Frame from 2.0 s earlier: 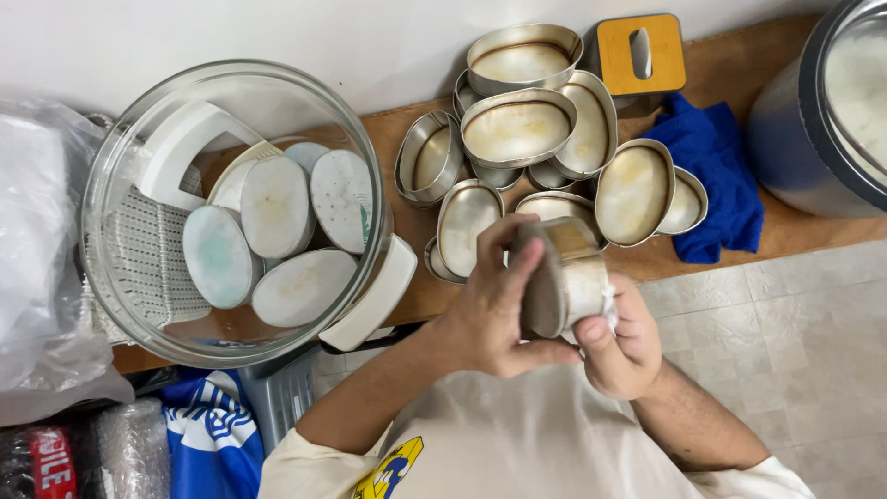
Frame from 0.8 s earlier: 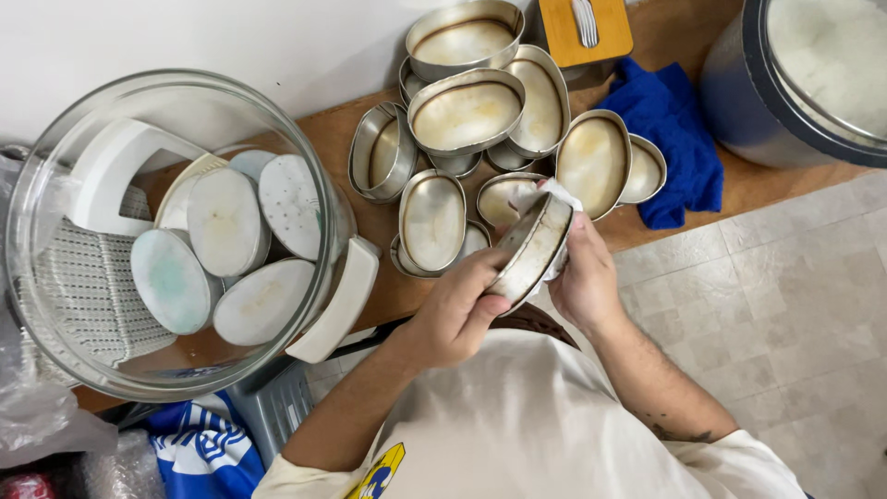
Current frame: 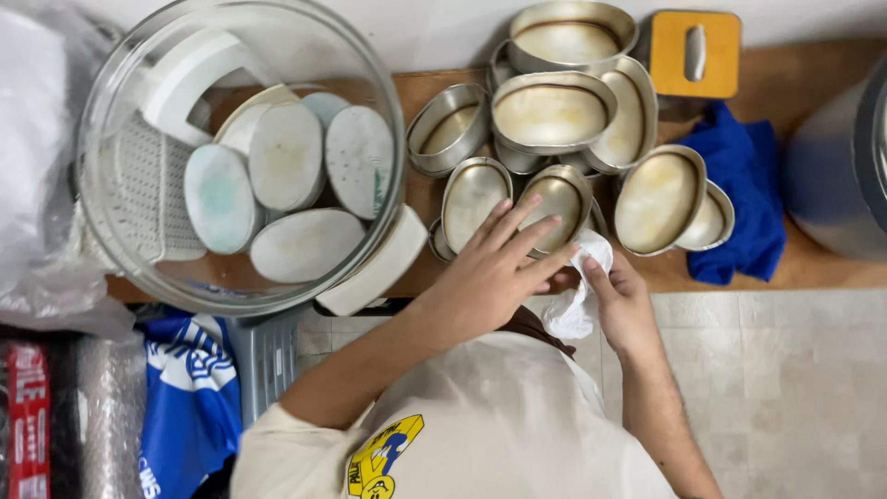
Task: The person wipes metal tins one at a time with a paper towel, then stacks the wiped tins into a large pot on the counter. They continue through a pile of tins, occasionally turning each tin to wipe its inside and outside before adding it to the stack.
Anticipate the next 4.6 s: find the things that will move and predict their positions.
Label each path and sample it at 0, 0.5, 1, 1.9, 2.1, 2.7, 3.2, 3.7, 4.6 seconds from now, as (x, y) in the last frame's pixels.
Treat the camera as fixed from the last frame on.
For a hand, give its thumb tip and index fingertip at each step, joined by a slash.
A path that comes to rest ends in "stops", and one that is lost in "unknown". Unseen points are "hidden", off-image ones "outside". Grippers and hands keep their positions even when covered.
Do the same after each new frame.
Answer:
white paper towel: (579, 284) (605, 288) (608, 270) (623, 170) (593, 218) (586, 327) (615, 240) (593, 230) (639, 216)
oval metal tin with yellowish base: (287, 155) (289, 150) (241, 93) (523, 273) (524, 235) (557, 300) (543, 267) (608, 292) (561, 201)
oval metal tin with teal-stained base: (219, 198) (219, 198) (219, 198) (219, 198) (219, 198) (219, 198) (219, 198) (219, 198) (236, 212)
left hand: (541, 285)/(570, 242) (325, 170)/(271, 93) (229, 85)/outside (509, 212)/(560, 192) (511, 237)/(516, 158) (563, 322)/(552, 277) (532, 279)/(554, 261) (601, 341)/(588, 317) (255, 140)/(201, 128)
right hand: (589, 261)/(575, 252) (621, 255)/(607, 257) (622, 252)/(610, 252) (542, 255)/(552, 221) (521, 301)/(539, 267) (596, 297)/(588, 296) (580, 315)/(569, 252) (656, 254)/(600, 246) (682, 210)/(647, 197)

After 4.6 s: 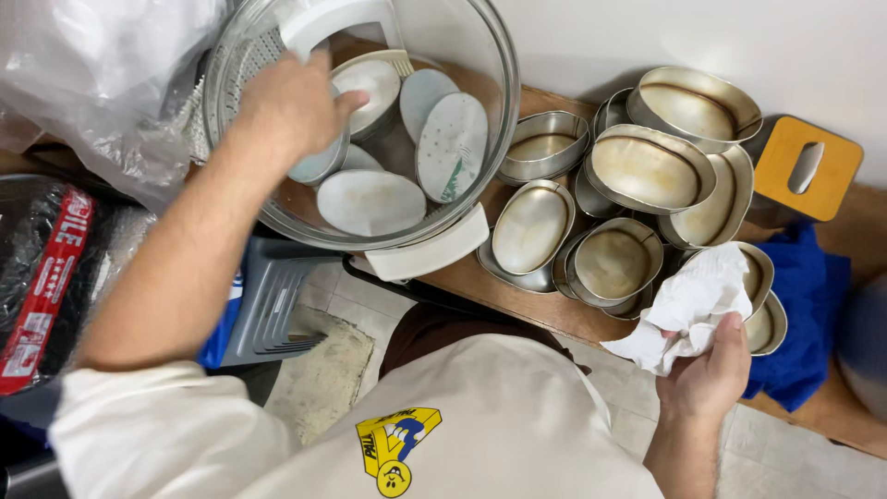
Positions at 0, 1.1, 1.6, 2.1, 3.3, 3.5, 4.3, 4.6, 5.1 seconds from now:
white paper towel: (689, 305) (642, 347) (655, 313) (594, 302) (754, 337) (683, 311) (712, 358) (722, 353) (725, 358)
oval metal tin with teal-stained base: (316, 152) (338, 122) (484, 188) (565, 278) (638, 330) (591, 318) (629, 273) (637, 269) (637, 269)
left hand: (364, 96)/(319, 66) (364, 145)/(358, 62) (424, 157)/(498, 108) (551, 235)/(605, 203) (589, 290)/(583, 296) (590, 288)/(588, 302) (619, 317)/(629, 299) (512, 169)/(521, 124) (460, 127)/(443, 106)
right hand: (735, 317)/(704, 291) (702, 355)/(680, 324) (719, 324)/(728, 320) (555, 334)/(559, 313) (804, 379)/(755, 357) (665, 362)/(698, 323) (773, 386)/(742, 337) (786, 383)/(761, 330) (796, 394)/(764, 334)

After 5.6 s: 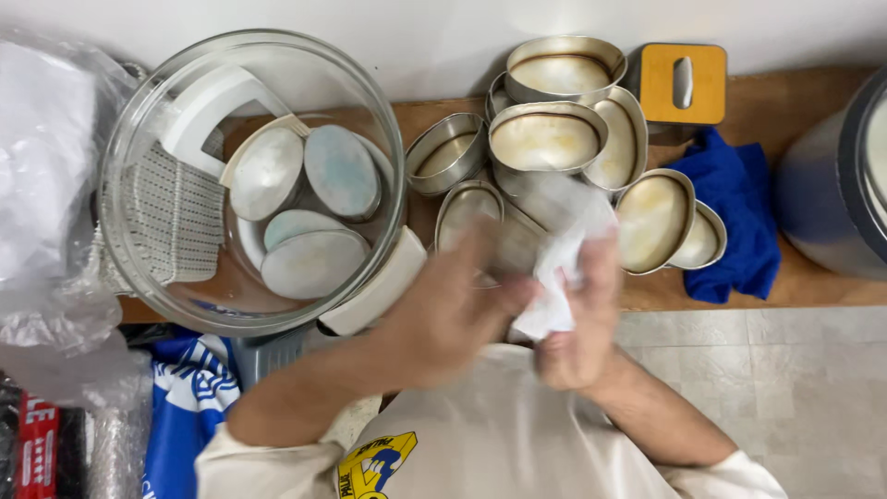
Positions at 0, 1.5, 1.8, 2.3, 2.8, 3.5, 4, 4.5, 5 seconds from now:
white paper towel: (561, 270) (633, 250) (554, 361) (662, 308) (667, 271) (699, 293) (559, 228) (587, 263) (560, 313)
oval metal tin with speckled base: (534, 222) (594, 290) (569, 246) (708, 208) (664, 198) stops
oval metal tin with pale grey base: (315, 263) (315, 263) (315, 263) (315, 263) (316, 267) (300, 236) (520, 231) (553, 287) (560, 243)
left hand: (524, 284)/(510, 240) (572, 283)/(589, 232) (551, 273)/(542, 194) (350, 189)/(334, 142) (314, 282)/(311, 218) (298, 247)/(293, 231) (506, 288)/(522, 255) (560, 326)/(558, 299) (500, 234)/(511, 182)
right hand: (548, 332)/(569, 244) (599, 283)/(604, 259) (547, 332)/(539, 315) (676, 271)/(675, 256) (709, 248)/(698, 242) (750, 268)/(748, 257) (499, 307)/(531, 232) (629, 209)/(579, 211) (646, 252)/(599, 256)

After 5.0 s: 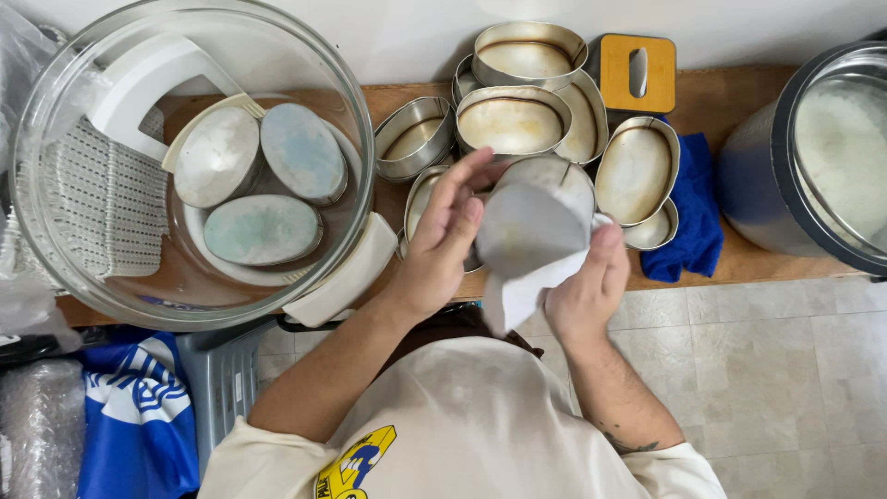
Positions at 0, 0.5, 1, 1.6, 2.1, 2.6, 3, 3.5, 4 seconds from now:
white paper towel: (534, 288) (607, 271) (479, 285) (551, 243) (646, 123) (642, 195) (575, 255) (593, 222) (532, 248)
oval metal tin with pale grey base: (535, 218) (494, 258) (462, 247) (521, 204) (590, 121) (602, 125) stops
oval metal tin with greenish base: (262, 230) (262, 230) (262, 230) (262, 230) (282, 228) (251, 180) (529, 220) (530, 198) (507, 244)
left hand: (478, 208)/(486, 158) (442, 192)/(496, 165) (447, 213)/(451, 156) (422, 227)/(387, 134) (295, 261)/(277, 182) (273, 190)/(250, 173) (524, 278)/(508, 242) (524, 252)/(472, 154) (485, 286)/(507, 192)
right hand: (614, 226)/(569, 232) (658, 308)/(614, 262) (483, 348)/(479, 312) (549, 288)/(543, 264) (631, 176)/(627, 159) (651, 219)/(645, 204) (490, 267)/(510, 217) (585, 242)/(565, 227) (523, 260)/(529, 242)

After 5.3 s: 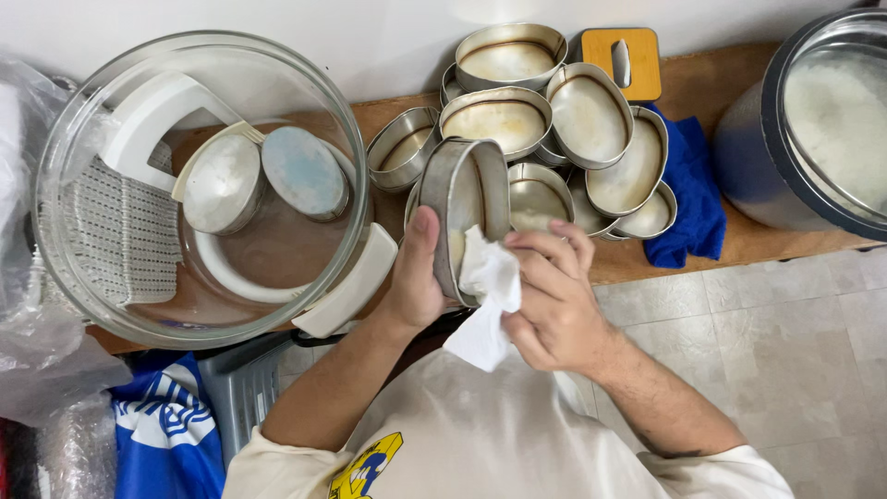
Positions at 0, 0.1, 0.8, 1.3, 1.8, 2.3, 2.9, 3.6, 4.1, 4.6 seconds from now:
white paper towel: (485, 298) (526, 299) (501, 308) (547, 277) (529, 277) (563, 264) (589, 243) (615, 222) (569, 219) (569, 218)
oval metal tin with greenish base: (464, 219) (471, 217) (490, 267) (497, 262) (473, 245) (480, 211) (534, 268) (456, 233) (436, 211) (420, 234)
left hand: (415, 205)/(482, 207) (457, 251)/(459, 168) (535, 283)/(506, 253) (508, 259)/(471, 257) (426, 187)/(433, 215) (427, 189)/(486, 163) (540, 334)/(504, 206) (490, 270)/(441, 274) (464, 253)/(443, 233) (320, 199)/(296, 172)
right hand: (516, 309)/(503, 283) (522, 312)/(501, 279) (532, 316)/(520, 252) (561, 250)/(540, 254) (565, 273)/(540, 266) (589, 244)/(572, 222) (488, 282)/(506, 229) (617, 214)/(596, 185) (575, 215)/(565, 183) (573, 207)/(566, 180)

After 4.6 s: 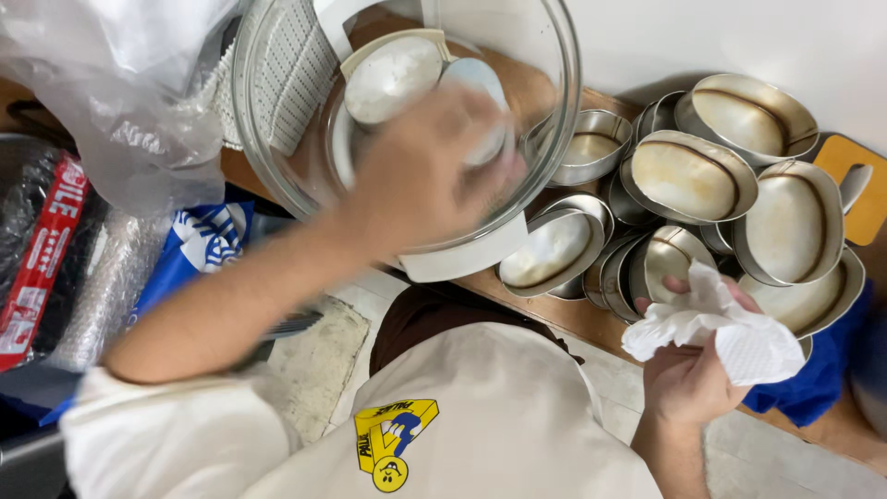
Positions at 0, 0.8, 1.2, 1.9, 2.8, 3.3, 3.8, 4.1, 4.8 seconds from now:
white paper towel: (714, 330) (706, 366) (653, 344) (613, 321) (600, 392) (684, 306) (592, 346) (701, 389) (679, 359)
oval metal tin with whitish base: (392, 79) (401, 64) (407, 17) (667, 283) (672, 312) (629, 294) (641, 285) (695, 330) (636, 342)
left hand: (499, 173)/(494, 134) (395, 104)/(386, 15) (398, 30)/outside (600, 246)/(661, 284) (641, 344)/(698, 264) (612, 261)/(653, 276) (611, 283)/(654, 226) (657, 386)/(689, 281) (659, 330)/(640, 330)
right hand: (730, 325)/(735, 291) (710, 364)/(719, 330) (646, 335)/(699, 321) (600, 329)/(620, 320) (623, 370)/(640, 331) (665, 343)/(673, 325) (601, 359)/(599, 351) (725, 415)/(717, 359) (683, 373)/(677, 331)

